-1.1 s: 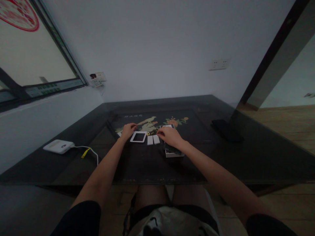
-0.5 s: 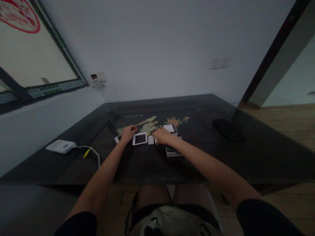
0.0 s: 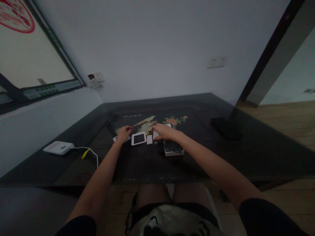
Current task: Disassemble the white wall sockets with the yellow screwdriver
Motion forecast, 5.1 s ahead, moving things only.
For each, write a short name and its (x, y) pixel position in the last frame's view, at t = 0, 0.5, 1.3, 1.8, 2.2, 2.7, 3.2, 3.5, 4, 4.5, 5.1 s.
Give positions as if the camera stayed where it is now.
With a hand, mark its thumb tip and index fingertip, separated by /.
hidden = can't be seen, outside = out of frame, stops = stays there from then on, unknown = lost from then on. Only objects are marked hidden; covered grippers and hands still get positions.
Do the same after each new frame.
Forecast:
white switch rocker cover: (156, 134) (181, 131) (177, 143) stops
white switch rocker cover: (150, 140) (150, 140) (150, 140) (150, 140) (150, 140) (150, 140) (150, 140) (150, 140) (150, 140) (150, 140) (169, 142)
left hand: (131, 130)/(132, 129) (173, 145)/(174, 136) (177, 152)/(174, 134) (177, 152)/(174, 135) (177, 152)/(174, 136) (177, 152)/(175, 136) (178, 152)/(176, 137) (177, 151)/(175, 137) (160, 136)/(161, 133) (151, 144)/(152, 136) (168, 145)/(170, 137)
right hand: (156, 139)/(152, 131) (181, 131)/(177, 126) (177, 147)/(173, 140) (177, 147)/(172, 142) (178, 147)/(172, 142) (179, 148)/(172, 144) (178, 148)/(172, 143) (178, 147)/(172, 142) (182, 141)/(178, 137) (182, 141)/(179, 139) (182, 142)/(178, 140)

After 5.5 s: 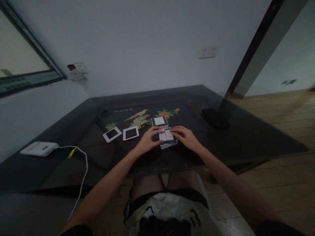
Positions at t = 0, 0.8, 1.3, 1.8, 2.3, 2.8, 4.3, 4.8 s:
white switch rocker cover: (169, 135) (169, 135) (169, 136) (170, 136) (170, 137) (137, 125) (122, 116) hidden
white switch rocker cover: (162, 136) (163, 136) (163, 137) (163, 136) (164, 138) (132, 128) (118, 118) hidden
black switch module plate: (166, 136) (167, 137) (166, 137) (167, 138) (167, 138) (134, 128) (119, 118) (122, 120)
left hand: (163, 141)/(165, 133) (164, 139)/(165, 132) (163, 139)/(166, 133) (164, 142)/(167, 133) (167, 147)/(169, 129) (137, 134)/(133, 120) (120, 121)/(119, 110) (124, 122)/(128, 117)
right hand: (173, 134)/(170, 133) (172, 136)/(168, 131) (170, 140)/(166, 131) (169, 145)/(166, 131) (169, 145)/(168, 131) (172, 138)/(170, 126) (173, 136)/(169, 133) (174, 136)/(170, 133)

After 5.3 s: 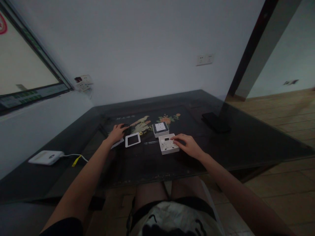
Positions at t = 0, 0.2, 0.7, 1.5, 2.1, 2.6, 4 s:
white square mounting box: (169, 144) (169, 144) (169, 144) (164, 147) (122, 150) (110, 129) (110, 132)
left hand: (124, 132)/(129, 128) (125, 133)/(129, 128) (125, 133)/(130, 129) (169, 157)/(168, 138) (125, 155)/(122, 141) (114, 129)/(105, 126) (139, 150)/(140, 141)
right hand: (174, 142)/(170, 141) (174, 141)/(170, 141) (174, 140)/(171, 139) (173, 144)/(168, 139) (171, 147)/(167, 146) (171, 147)/(168, 147) (161, 142)/(157, 134)

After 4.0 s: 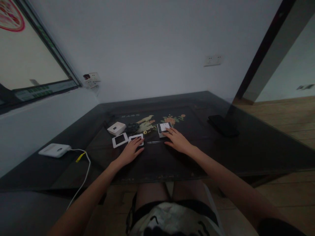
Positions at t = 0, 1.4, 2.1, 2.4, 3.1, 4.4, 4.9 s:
white wall socket in box: (165, 129) (169, 140) stops
yellow and black screwdriver: (149, 130) (162, 127) (188, 119) (188, 119) (172, 118) (177, 118) (174, 118)
left hand: (143, 149)/(144, 140) (167, 130)/(163, 121) (172, 142)/(171, 131) stops
right hand: (166, 143)/(162, 134) (169, 129)/(163, 125) (185, 119)/(191, 108) (184, 119)/(190, 110) (166, 114)/(168, 111) (171, 112)/(171, 112) (169, 112)/(168, 110)

